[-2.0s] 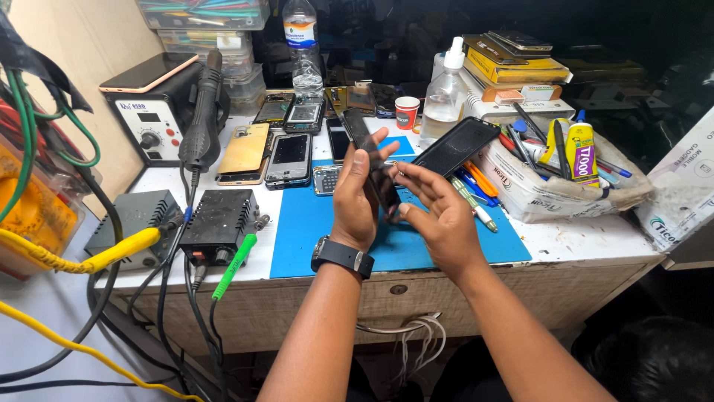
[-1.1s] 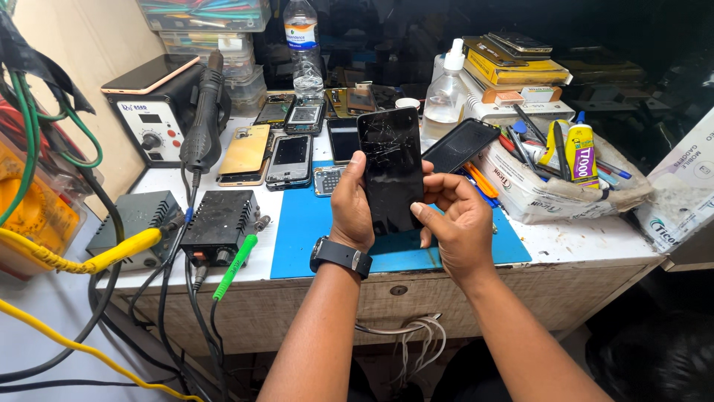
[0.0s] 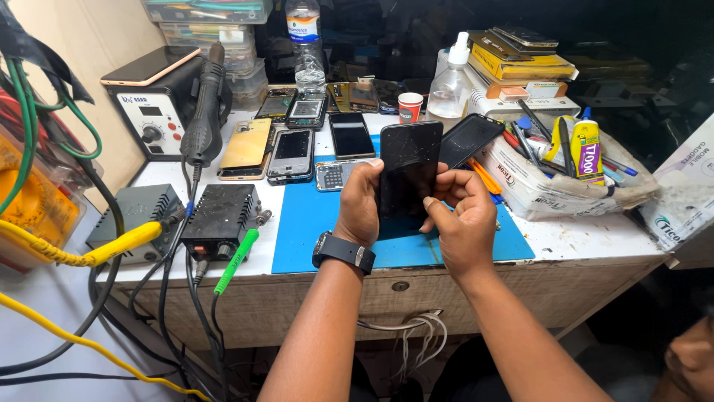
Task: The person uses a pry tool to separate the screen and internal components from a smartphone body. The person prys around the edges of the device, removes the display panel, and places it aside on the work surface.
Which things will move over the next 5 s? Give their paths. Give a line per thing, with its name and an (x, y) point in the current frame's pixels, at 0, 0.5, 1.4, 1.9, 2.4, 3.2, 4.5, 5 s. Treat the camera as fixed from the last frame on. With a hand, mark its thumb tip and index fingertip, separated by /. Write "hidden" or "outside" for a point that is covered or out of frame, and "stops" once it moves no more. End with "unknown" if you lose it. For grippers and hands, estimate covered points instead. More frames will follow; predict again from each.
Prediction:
blue pry tool: (482, 190) (482, 190) (482, 190) (482, 190) hidden hidden (504, 188) (510, 105)
black phone case: (469, 140) (469, 140) (469, 140) (469, 140) (469, 140) (459, 136) (445, 143) (445, 143)
left hand: (374, 164)/(421, 162) (373, 161)/(403, 165) (368, 148)/(423, 150) (373, 147)/(420, 143) (373, 147)/(416, 144) (375, 148)/(420, 146) (377, 150)/(425, 145) (383, 152)/(433, 149)
right hand: (426, 198)/(438, 178) (426, 198)/(436, 181) (429, 193)/(430, 176) (481, 175)/(471, 167) (482, 185)/(480, 178) (478, 172)/(483, 156) (487, 213)/(486, 171) (491, 118)/(485, 107)

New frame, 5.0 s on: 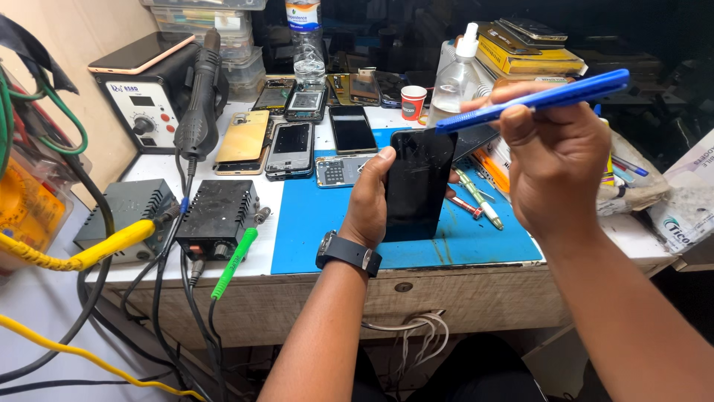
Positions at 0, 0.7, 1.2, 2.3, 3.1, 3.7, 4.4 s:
black smartphone with cracked screen: (418, 184) (419, 184) (419, 184) (419, 187) (422, 187) (437, 186) (436, 187)
blue pry tool: (529, 102) (506, 103) (504, 106) (483, 71) (482, 72) (485, 70) (488, 70)
left hand: (389, 150)/(442, 147) (390, 150)/(442, 146) (389, 150)/(439, 146) (390, 152)/(443, 149) (389, 160)/(419, 138) (425, 160)/(416, 133) (408, 153)/(414, 141)
right hand: (511, 115)/(504, 103) (488, 109)/(482, 101) (485, 111)/(481, 104) (471, 68)/(460, 90) stops

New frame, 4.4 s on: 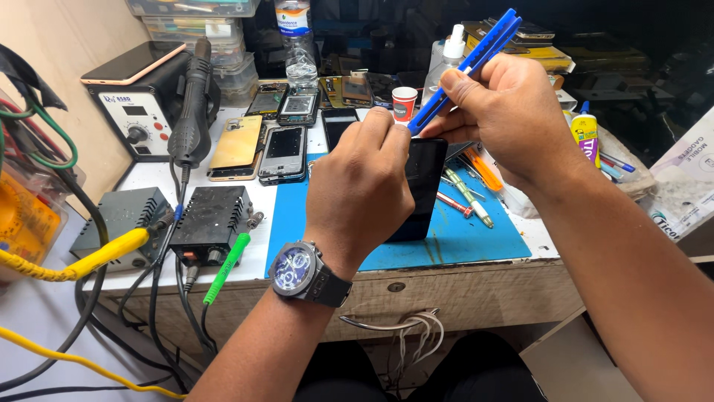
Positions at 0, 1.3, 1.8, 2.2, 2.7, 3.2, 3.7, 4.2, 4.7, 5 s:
blue pry tool: (464, 73) (537, 112) (533, 111) (534, 113) (535, 111) (526, 113) (514, 77) (494, 74) stops
left hand: (392, 155)/(396, 143) (411, 178)/(406, 144) (413, 179)/(408, 144) (412, 175)/(406, 148) (411, 174)/(407, 145) (410, 173)/(405, 151) (406, 172)/(407, 143) (409, 175)/(406, 147) (413, 181)/(407, 149) (415, 183)/(410, 143)
right hand: (447, 71)/(444, 89) (504, 128)/(503, 116) (501, 124)/(501, 120) (502, 125)/(501, 123) (504, 122)/(502, 118) (487, 131)/(492, 121) (487, 94)/(482, 96) (481, 80)/(473, 98) stops

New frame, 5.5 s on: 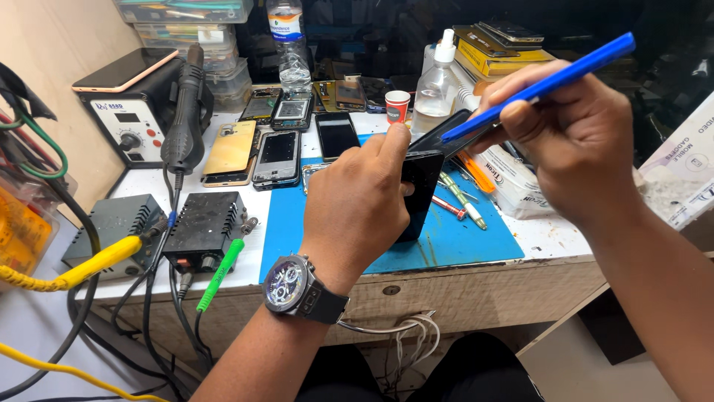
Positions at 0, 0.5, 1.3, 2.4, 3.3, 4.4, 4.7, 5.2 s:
blue pry tool: (535, 88) (503, 107) (504, 104) (481, 188) (543, 98) (512, 86) (487, 81) (470, 79)
left hand: (407, 185)/(401, 140) (410, 185)/(400, 146) (410, 184)/(399, 151) (409, 185)/(407, 151) (407, 184)/(397, 147) (410, 187)/(404, 157) (411, 187)/(401, 161) (403, 183)/(410, 136)
right hand: (508, 107)/(499, 102) (479, 126)/(472, 116) (481, 121)/(474, 114) (456, 191)/(459, 171) (504, 121)/(511, 98) (483, 106)/(483, 100) (468, 92)/(463, 88) (447, 86)/(448, 91)

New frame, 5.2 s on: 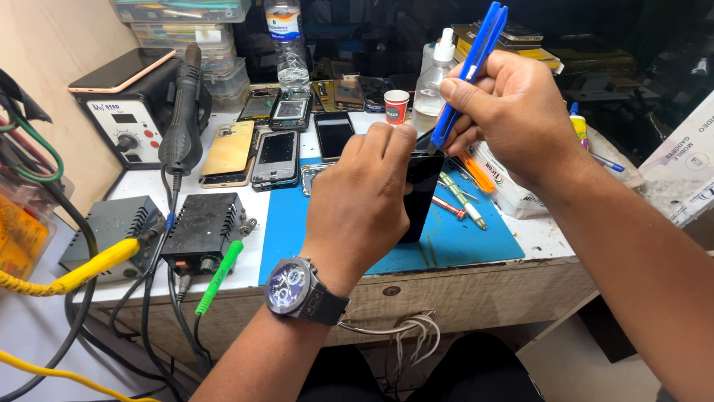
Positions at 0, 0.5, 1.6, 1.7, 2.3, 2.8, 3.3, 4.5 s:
black smartphone with cracked screen: (417, 197) (429, 189) (417, 197) (416, 196) (412, 196) (410, 196) (408, 197) (383, 190)
blue pry tool: (469, 76) (468, 76) (539, 156) (528, 157) (511, 160) (507, 171) (502, 150) (488, 161)
left hand: (402, 182)/(408, 135) (404, 179)/(418, 137) (415, 178)/(414, 143) (414, 177)/(411, 142) (410, 177)/(406, 139) (405, 178)/(404, 142) (410, 181)/(406, 144) (387, 172)/(360, 137)
right hand: (445, 84)/(447, 89) (445, 85)/(447, 90) (516, 148)/(522, 148) (509, 155)/(517, 151) (493, 156)/(500, 151) (487, 167)/(499, 163) (493, 143)/(486, 142) (465, 159)/(485, 154)

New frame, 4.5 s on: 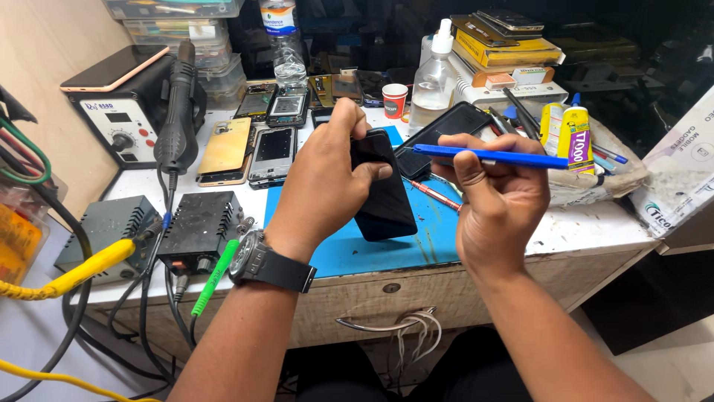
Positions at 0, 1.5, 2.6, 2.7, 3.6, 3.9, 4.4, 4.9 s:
black smartphone with cracked screen: (380, 188) (390, 205) (389, 201) (390, 200) (389, 199) (394, 193) stops
blue pry tool: (489, 156) (499, 194) (458, 122) (453, 119) (509, 190) (489, 205) (476, 203) (472, 203)
left hand: (385, 169)/(356, 133) (396, 194)/(374, 162) (386, 184)/(369, 154) (384, 182)/(367, 153) (388, 178)/(369, 152) (391, 173)/(373, 148) (392, 173)/(374, 150) (389, 171)/(379, 150)
right hand: (465, 154)/(485, 149) (478, 192)/(500, 180) (450, 117)/(454, 106) (448, 111)/(448, 103) (471, 182)/(511, 180) (454, 194)/(495, 196) (444, 193)/(484, 195) (439, 196)/(479, 200)

